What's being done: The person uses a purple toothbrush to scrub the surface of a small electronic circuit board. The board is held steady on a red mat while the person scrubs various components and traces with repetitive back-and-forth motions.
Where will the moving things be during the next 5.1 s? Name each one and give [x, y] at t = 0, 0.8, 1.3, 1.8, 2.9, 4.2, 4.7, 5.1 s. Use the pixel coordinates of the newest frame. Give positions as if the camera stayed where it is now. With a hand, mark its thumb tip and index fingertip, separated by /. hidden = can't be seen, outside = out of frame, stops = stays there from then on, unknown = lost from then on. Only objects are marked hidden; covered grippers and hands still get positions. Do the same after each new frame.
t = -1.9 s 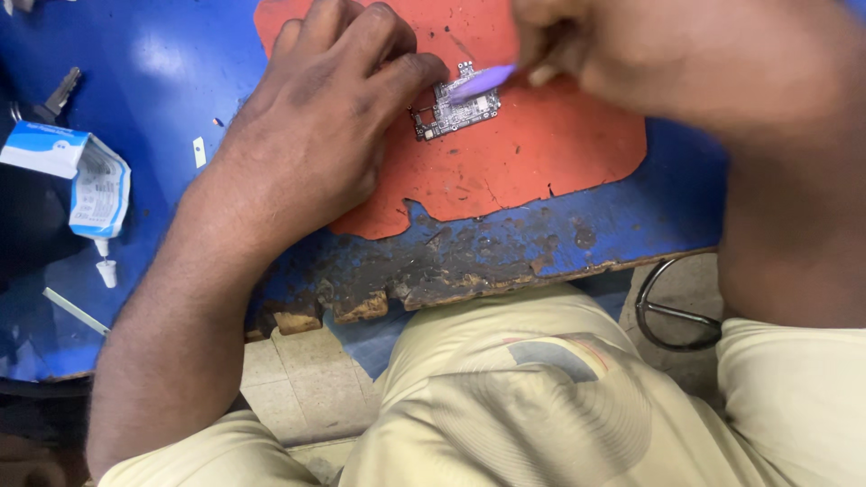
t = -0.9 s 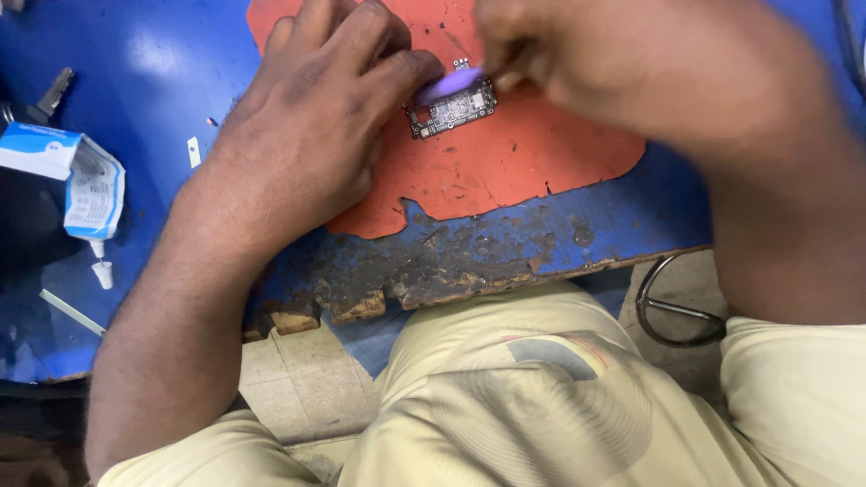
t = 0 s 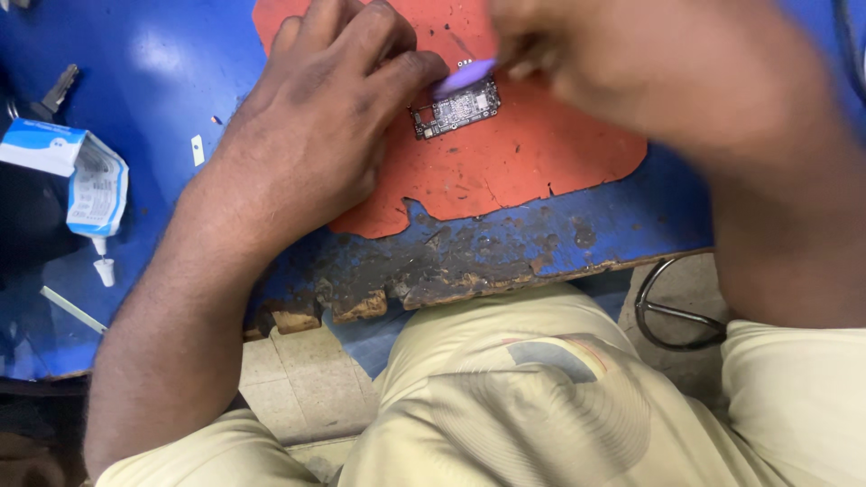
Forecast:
purple toothbrush: [482, 68] [463, 80] [502, 67] [460, 83] [502, 74] [492, 73] [497, 81] [470, 101]
right hand: [541, 46]/[512, 53] [544, 60]/[510, 60] [547, 61]/[519, 60] [536, 62]/[500, 60] [551, 55]/[524, 56] [545, 35]/[523, 49] [571, 65]/[538, 64] [566, 86]/[528, 84]

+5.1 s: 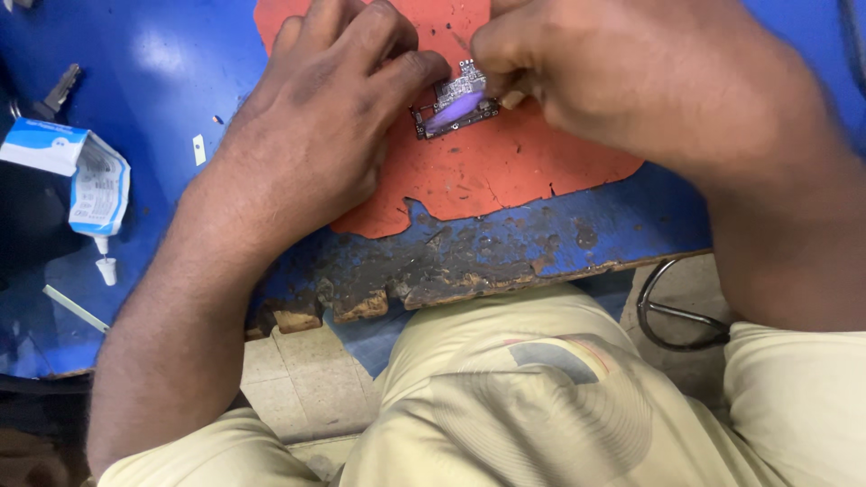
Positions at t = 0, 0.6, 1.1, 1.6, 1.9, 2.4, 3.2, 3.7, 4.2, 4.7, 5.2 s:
purple toothbrush: [472, 100] [486, 92] [487, 82] [468, 75] [480, 66] [506, 15] [402, 64] [415, 75] [403, 77] [420, 86] [426, 80]
small circuit board: [455, 106] [456, 103] [456, 105] [456, 105] [459, 102] [462, 98] [462, 98] [462, 98] [475, 99] stops
left hand: [386, 116]/[439, 65] [391, 115]/[439, 67] [383, 116]/[435, 71] [392, 111]/[441, 63] [389, 115]/[439, 60] [391, 98]/[423, 31] [389, 68]/[347, 54] [373, 79]/[371, 75] [359, 72]/[356, 68] [373, 72]/[371, 73] [383, 80]/[381, 80]
right hand: [568, 85]/[530, 83] [556, 85]/[517, 83] [560, 67]/[518, 60] [535, 63]/[509, 62] [529, 66]/[503, 62] [586, 6]/[572, 33] unknown

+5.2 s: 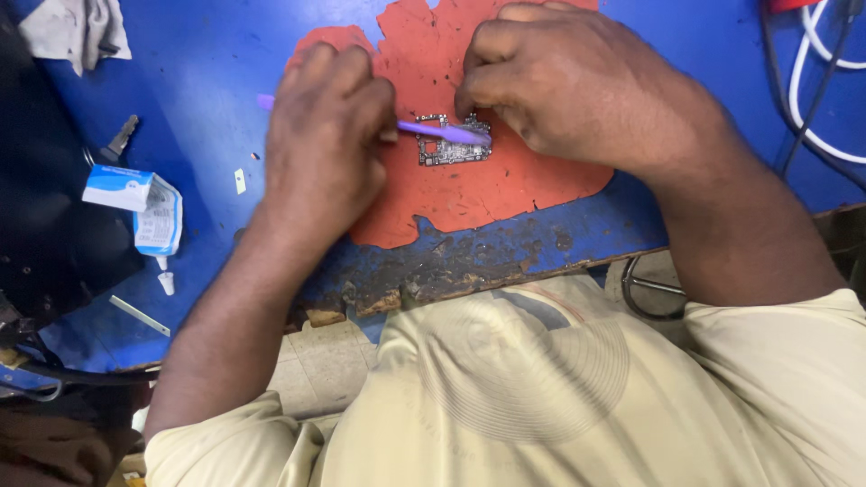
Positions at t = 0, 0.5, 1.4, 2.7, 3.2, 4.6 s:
purple toothbrush: [409, 127] [394, 115] [404, 124] [383, 114] [412, 138] [413, 140]
left hand: [372, 128]/[370, 130] [367, 120]/[364, 125] [368, 128]/[368, 134] [357, 121]/[352, 125] [371, 126]/[366, 132] [374, 135]/[371, 138]

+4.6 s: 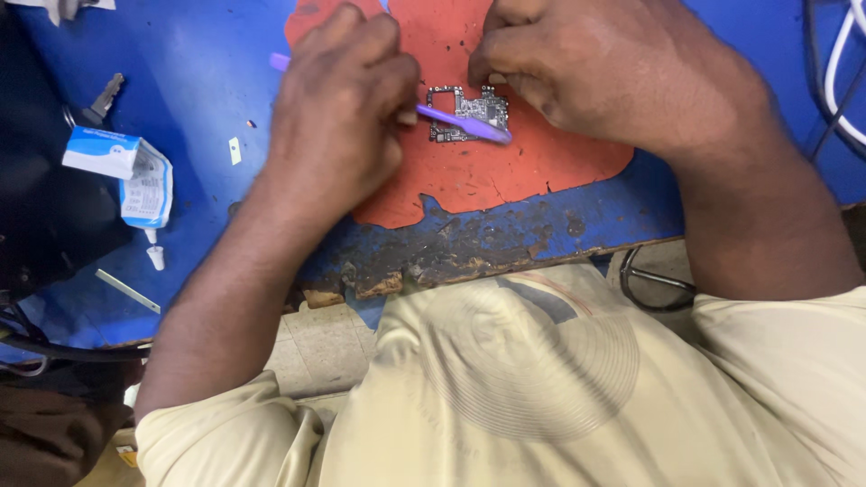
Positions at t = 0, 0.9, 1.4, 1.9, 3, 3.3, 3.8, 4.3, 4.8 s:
purple toothbrush: [426, 111] [440, 102] [411, 95] [407, 96] [425, 118] [419, 115] [429, 113] [405, 98] [437, 111]

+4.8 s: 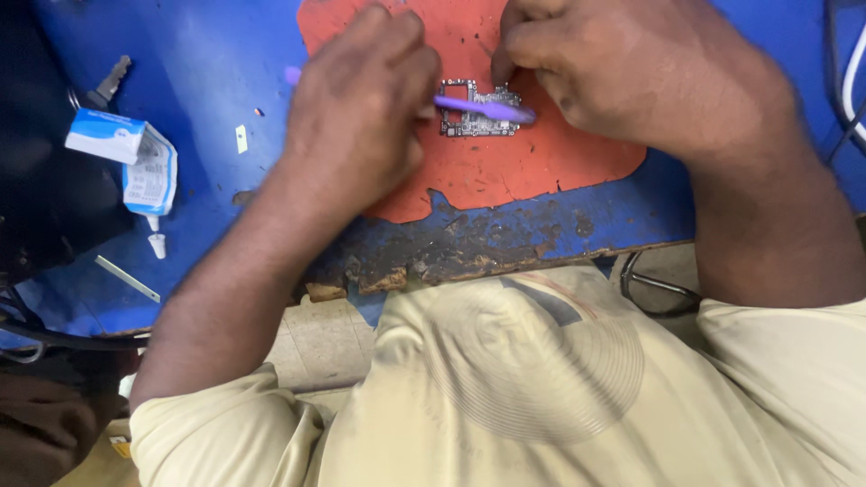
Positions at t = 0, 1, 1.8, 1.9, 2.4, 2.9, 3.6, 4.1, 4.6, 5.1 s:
purple toothbrush: [445, 101] [431, 87] [405, 84] [438, 111] [405, 89] [435, 112] [426, 103] [407, 115] [424, 129] [411, 132]
left hand: [402, 102]/[399, 94] [386, 93]/[390, 89] [373, 88]/[371, 91] [399, 108]/[394, 110] [377, 94]/[377, 97] [390, 102]/[392, 105] [390, 99]/[396, 97] [374, 118]/[375, 112] [394, 138]/[401, 112] [383, 138]/[392, 116]

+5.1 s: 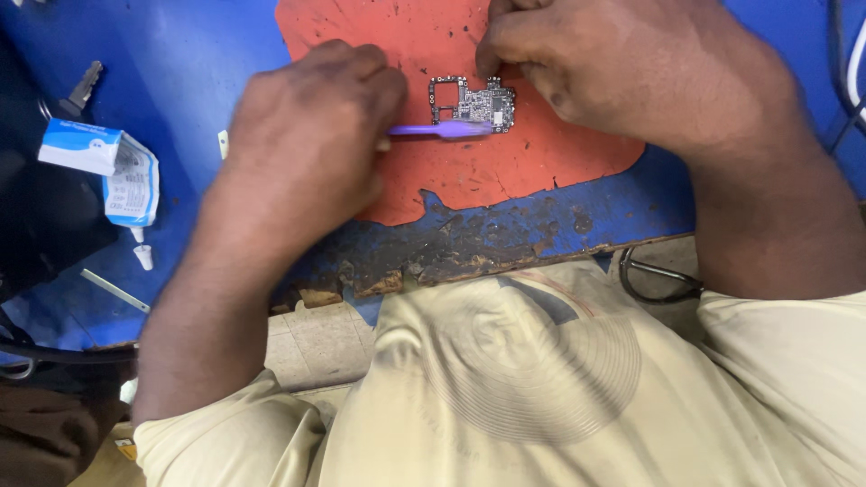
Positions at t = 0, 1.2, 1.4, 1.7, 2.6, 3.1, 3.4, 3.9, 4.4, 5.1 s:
purple toothbrush: [402, 131] [443, 106] [407, 84] [403, 90] [445, 98] [444, 105] [430, 108] [412, 100] [431, 108] [417, 92]
left hand: [373, 138]/[381, 115] [395, 102]/[403, 97] [371, 92]/[380, 86] [375, 100]/[380, 91] [393, 108]/[405, 102] [391, 109]/[401, 109] [383, 108]/[401, 98] [375, 102]/[384, 97] [391, 113]/[411, 97] [378, 103]/[384, 97]

